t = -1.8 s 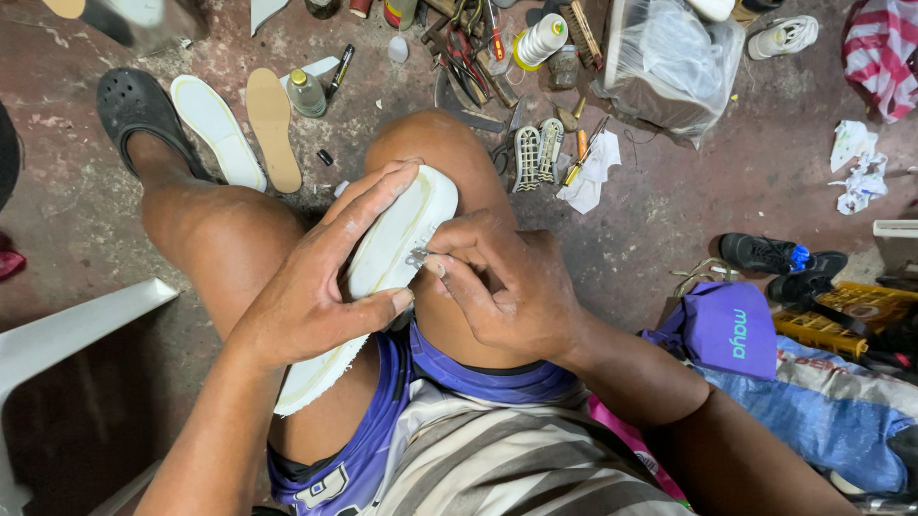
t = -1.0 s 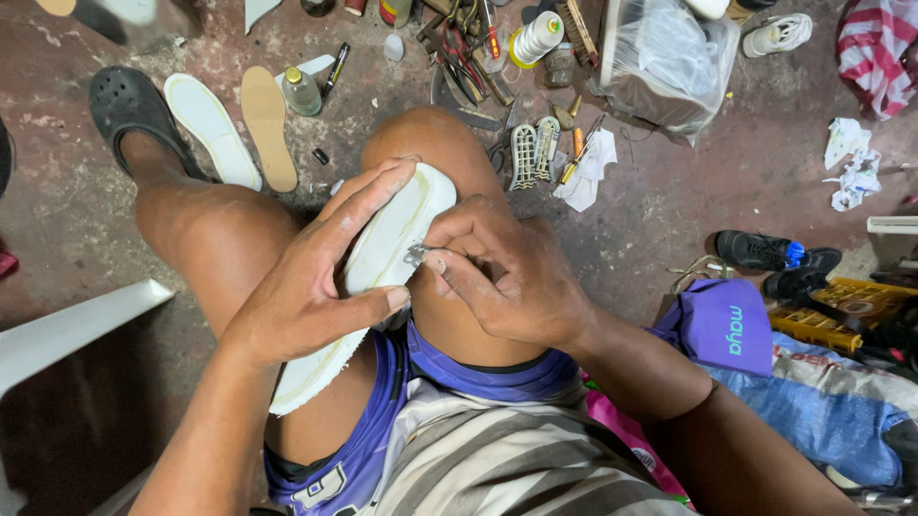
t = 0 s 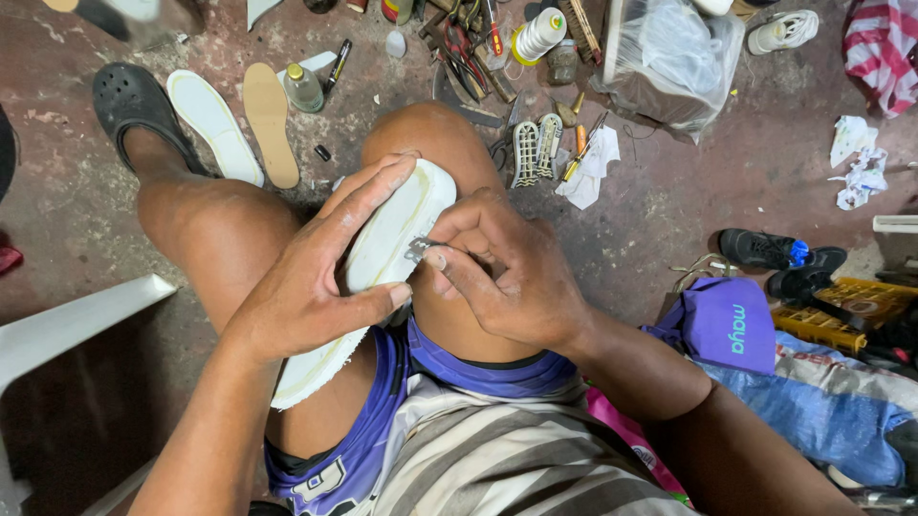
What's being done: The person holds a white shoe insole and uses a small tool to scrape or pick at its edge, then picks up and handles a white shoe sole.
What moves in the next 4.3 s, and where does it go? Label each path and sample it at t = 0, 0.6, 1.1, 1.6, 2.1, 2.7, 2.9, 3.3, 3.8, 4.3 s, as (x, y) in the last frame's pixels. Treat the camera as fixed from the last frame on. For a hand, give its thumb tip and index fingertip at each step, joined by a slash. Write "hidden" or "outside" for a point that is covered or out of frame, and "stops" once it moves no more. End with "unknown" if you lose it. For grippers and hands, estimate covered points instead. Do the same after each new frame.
white shoe sole: (364, 280) (363, 281) (364, 276) (364, 277) (366, 279) (376, 279) (382, 285) (369, 330) stops
small metal scraping tool: (425, 248) (422, 251) (430, 248) (430, 248) (431, 248) (439, 242) (437, 241) (464, 275) (427, 279) (430, 276)
left hand: (398, 305)/(405, 164) (397, 302)/(405, 168) (395, 299)/(400, 163) (396, 296)/(401, 162) (395, 298)/(403, 165) (404, 297)/(400, 161) (411, 300)/(385, 165) (406, 313)/(390, 194) stops
right hand: (437, 254)/(443, 234) (434, 254)/(437, 237) (440, 256)/(446, 239) (441, 255)/(444, 239) (439, 256)/(445, 242) (447, 255)/(448, 237) (449, 256)/(446, 231) (464, 274)/(466, 254) (441, 288)/(446, 265) (444, 279)/(451, 264)

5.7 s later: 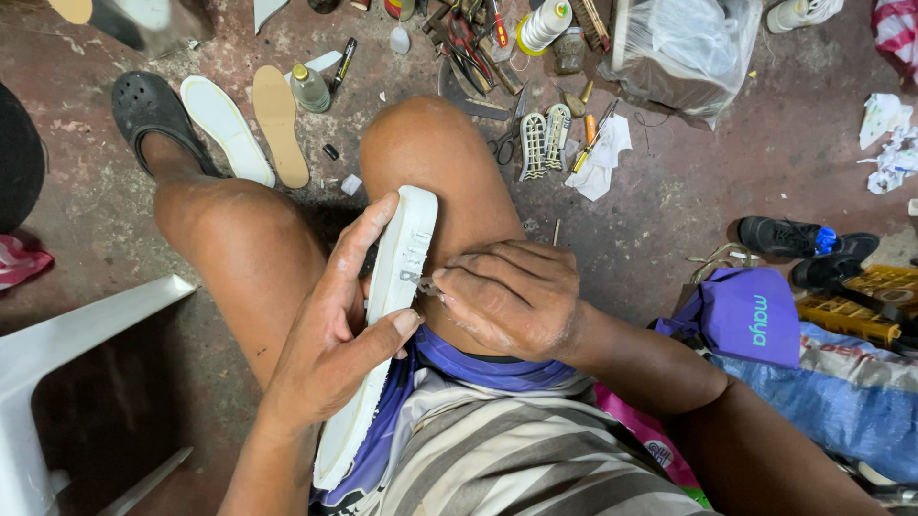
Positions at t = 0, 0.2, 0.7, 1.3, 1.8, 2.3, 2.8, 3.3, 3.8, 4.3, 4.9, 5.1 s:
right hand: (445, 291)/(448, 272) (445, 290)/(446, 274) (453, 297)/(446, 276) (451, 300)/(444, 283) (455, 305)/(441, 283) (458, 304)/(444, 281) (452, 299)/(443, 278) (450, 298)/(443, 280) (440, 295)/(440, 279) (448, 294)/(452, 286) (434, 297)/(441, 292) (434, 297)/(441, 293)

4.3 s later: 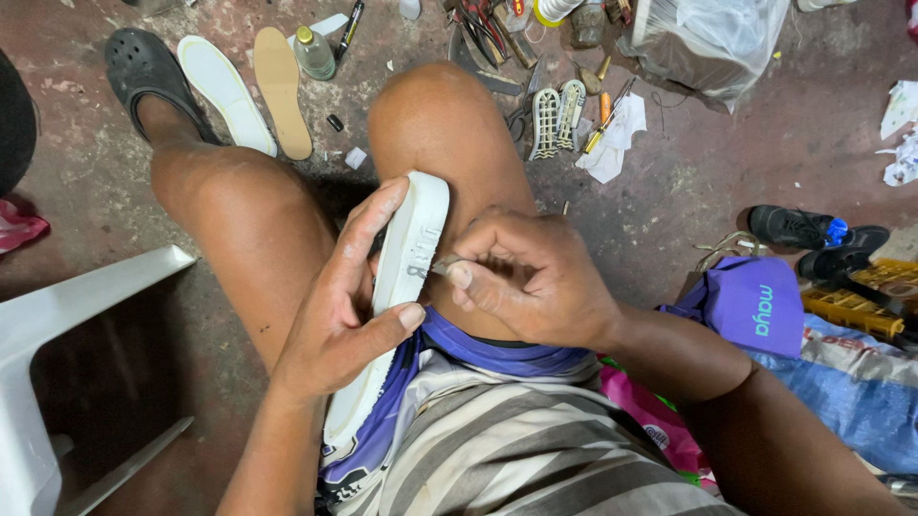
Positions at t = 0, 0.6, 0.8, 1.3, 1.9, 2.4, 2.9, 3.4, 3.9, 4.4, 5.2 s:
right hand: (457, 275)/(461, 267) (442, 278)/(449, 273) (442, 278)/(448, 274) (439, 282)/(448, 275) (442, 287)/(451, 280) (441, 288)/(453, 281) (440, 290)/(451, 282) (445, 281)/(447, 278) stops

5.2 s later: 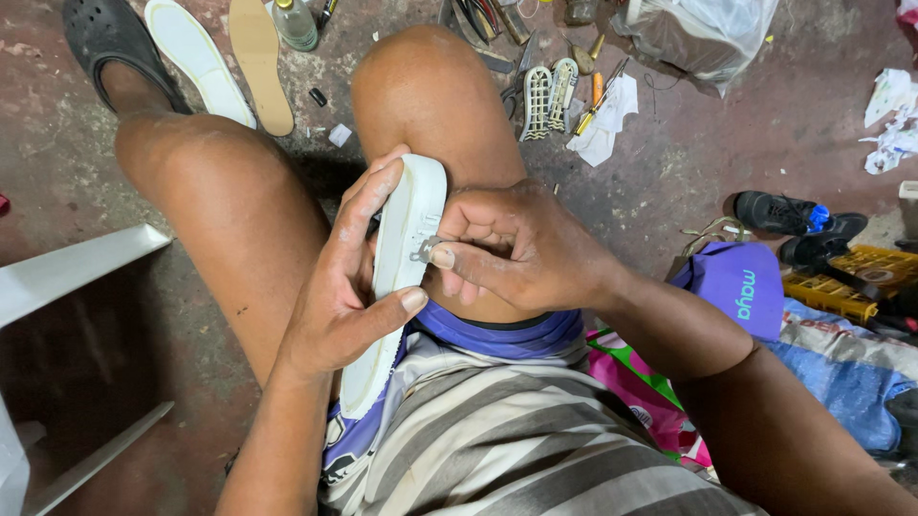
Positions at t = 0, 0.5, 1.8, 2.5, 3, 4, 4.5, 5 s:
white shoe sole: (393, 284) (394, 282) (392, 283) (391, 283) (394, 285) (384, 307) (348, 332) (286, 220)
small metal scraping tool: (430, 249) (433, 255) (431, 250) (428, 252) (453, 253) (442, 249) (433, 112) (395, 43)
left hand: (420, 300)/(395, 168) (422, 294)/(389, 169) (414, 298)/(386, 176) (420, 296)/(385, 175) (434, 288)/(378, 176) (415, 308)/(374, 181) (371, 341)/(348, 176) (263, 248)/(170, 92)
right hand: (440, 257)/(445, 263) (442, 265)/(445, 272) (434, 267)/(444, 266) (435, 260)/(437, 263) (441, 264)/(451, 260) (451, 253)/(450, 265) (438, 139)/(431, 134) (396, 50)/(394, 61)

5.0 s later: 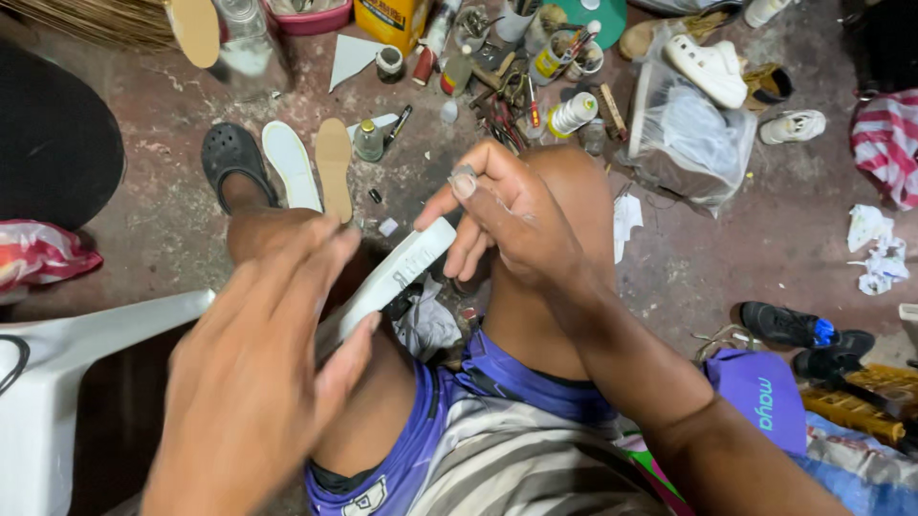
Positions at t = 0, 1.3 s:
white shoe sole: (364, 298) (312, 352)
small metal scraping tool: (462, 173) (425, 219)
left hand: (361, 320)/(335, 214) (360, 333)/(337, 324)
right hand: (464, 179)/(458, 184) (429, 222)/(426, 230)

